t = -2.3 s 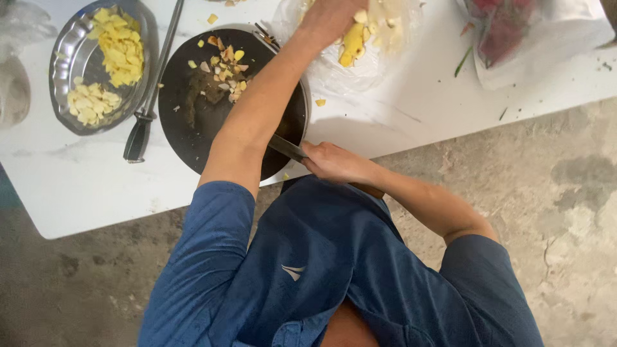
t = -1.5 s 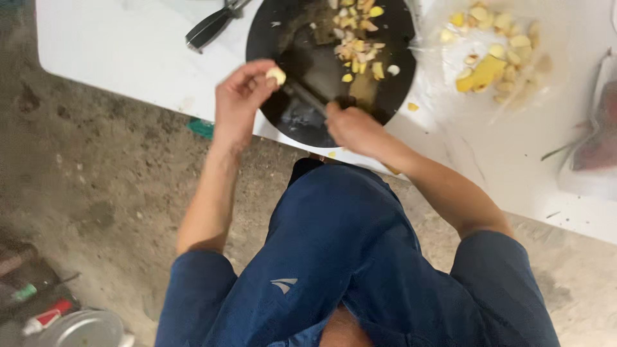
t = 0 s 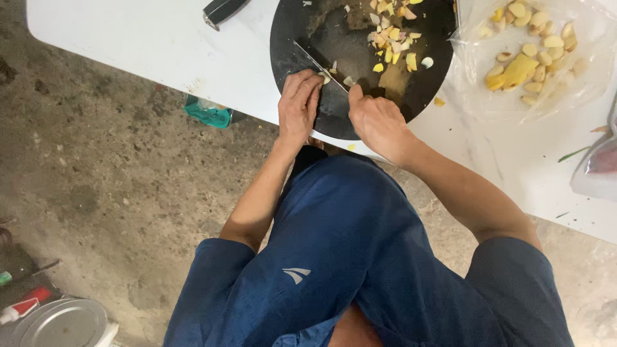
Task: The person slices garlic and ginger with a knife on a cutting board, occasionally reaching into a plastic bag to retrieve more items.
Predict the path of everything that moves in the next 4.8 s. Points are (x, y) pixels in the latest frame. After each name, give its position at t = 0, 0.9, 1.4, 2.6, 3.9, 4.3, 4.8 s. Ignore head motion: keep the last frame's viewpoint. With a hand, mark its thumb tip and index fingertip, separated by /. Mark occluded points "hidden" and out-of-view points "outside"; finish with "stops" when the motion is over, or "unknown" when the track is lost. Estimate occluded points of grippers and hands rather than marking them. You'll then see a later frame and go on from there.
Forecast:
kitchen knife with wooden handle: (333, 78) (332, 82) (331, 84) (325, 78) (316, 74) (315, 76) (311, 70)
right hand: (361, 111)/(362, 103) (361, 114)/(361, 103) (361, 121)/(361, 112) (354, 110)/(354, 98) (347, 102)/(348, 93) (347, 103)/(347, 96) (332, 108)/(331, 95)

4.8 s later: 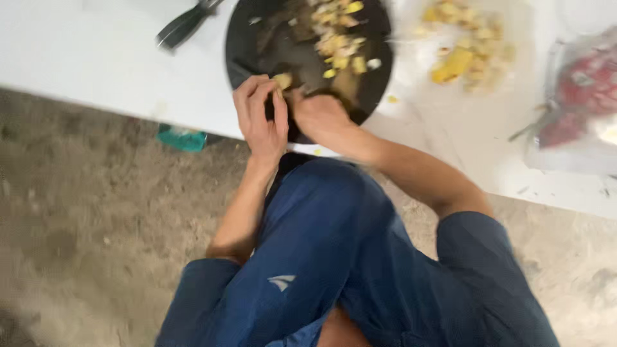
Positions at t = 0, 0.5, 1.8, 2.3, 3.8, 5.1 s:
kitchen knife with wooden handle: (280, 79) (275, 73) (272, 77) (287, 94) (279, 82) (277, 82)
peeled garlic clove: hidden hidden (474, 46) (263, 96) (275, 85) (270, 84)

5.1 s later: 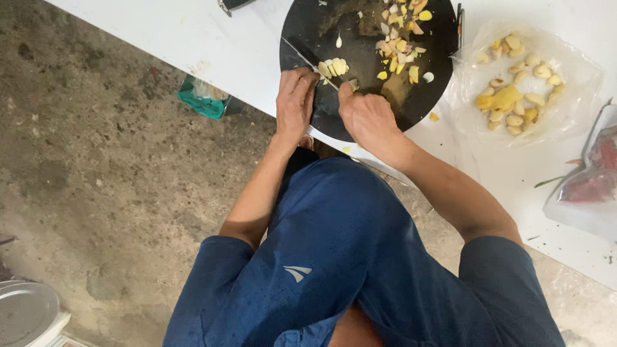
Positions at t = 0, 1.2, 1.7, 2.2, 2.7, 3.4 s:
kitchen knife with wooden handle: (322, 75) (321, 74) (320, 74) (317, 71) (383, 72) (386, 85)
pile of garlic slices: (334, 67) (334, 67) (334, 67) (334, 67) (337, 72) (349, 71)
left hand: (316, 83)/(317, 75) (315, 84)/(315, 77) (314, 83)/(314, 76) (314, 84)/(314, 77) (346, 99)/(321, 52) (358, 107)/(348, 55)
right hand: (350, 104)/(352, 96) (344, 99)/(348, 93) (344, 99)/(348, 95) (338, 99)/(346, 96) (384, 107)/(394, 107) (387, 120)/(396, 125)

